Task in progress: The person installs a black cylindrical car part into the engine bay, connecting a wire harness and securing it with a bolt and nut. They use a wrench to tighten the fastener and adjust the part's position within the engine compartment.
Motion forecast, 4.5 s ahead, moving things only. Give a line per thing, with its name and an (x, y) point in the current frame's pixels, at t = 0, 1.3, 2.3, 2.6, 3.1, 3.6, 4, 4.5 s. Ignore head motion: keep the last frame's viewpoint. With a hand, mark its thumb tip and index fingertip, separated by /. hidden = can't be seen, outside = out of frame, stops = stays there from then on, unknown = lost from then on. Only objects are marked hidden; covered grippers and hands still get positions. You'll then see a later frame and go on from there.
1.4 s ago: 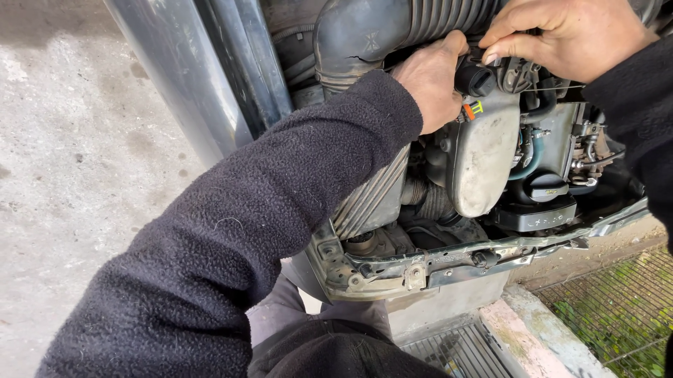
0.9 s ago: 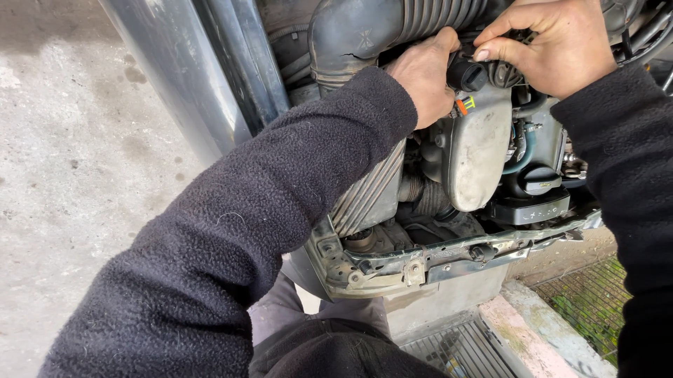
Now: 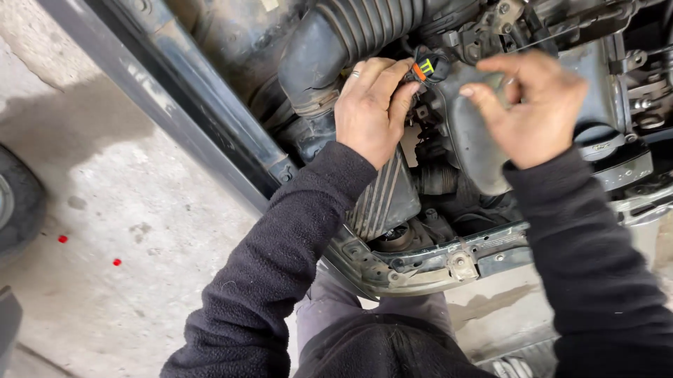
black cylindrical car part: (437, 68) (455, 68) (448, 67) (442, 69) (439, 70) (439, 67) (436, 75) (432, 83)
wire harness connector with orange seal: (420, 71) (445, 65) (439, 65) (432, 66) (430, 69) (431, 66) (428, 73) (424, 82)
thin metal Allen wrench: (512, 80) (472, 112) (460, 117) (461, 113) (461, 111) (456, 110) (444, 118) (449, 122)
left hand: (417, 87)/(410, 63) (432, 78)/(445, 53) (427, 75)/(440, 46) (415, 78)/(426, 51) (414, 81)/(412, 62) (412, 75)/(413, 64) (403, 78)/(403, 72) (414, 93)/(407, 74)
right hand: (462, 88)/(484, 64) (445, 104)/(469, 66) (437, 116)/(454, 68) (435, 112)/(454, 70) (430, 110)/(452, 74) (437, 102)/(450, 86) (421, 110)/(440, 98) (432, 112)/(446, 101)

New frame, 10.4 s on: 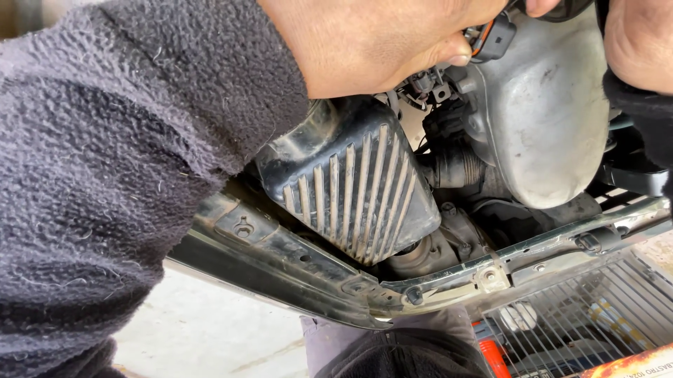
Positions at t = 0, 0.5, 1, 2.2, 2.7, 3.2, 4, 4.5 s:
black cylindrical car part: (510, 34) (510, 29) (510, 24) (497, 1) (498, 14) (515, 11) hidden hidden
wire harness connector with orange seal: (494, 33) (494, 30) (494, 26) hidden hidden (504, 0) hidden hidden
thin metal Allen wrench: hidden (518, 66) (579, 75) (559, 44) (550, 60) (554, 50) outside (656, 23)

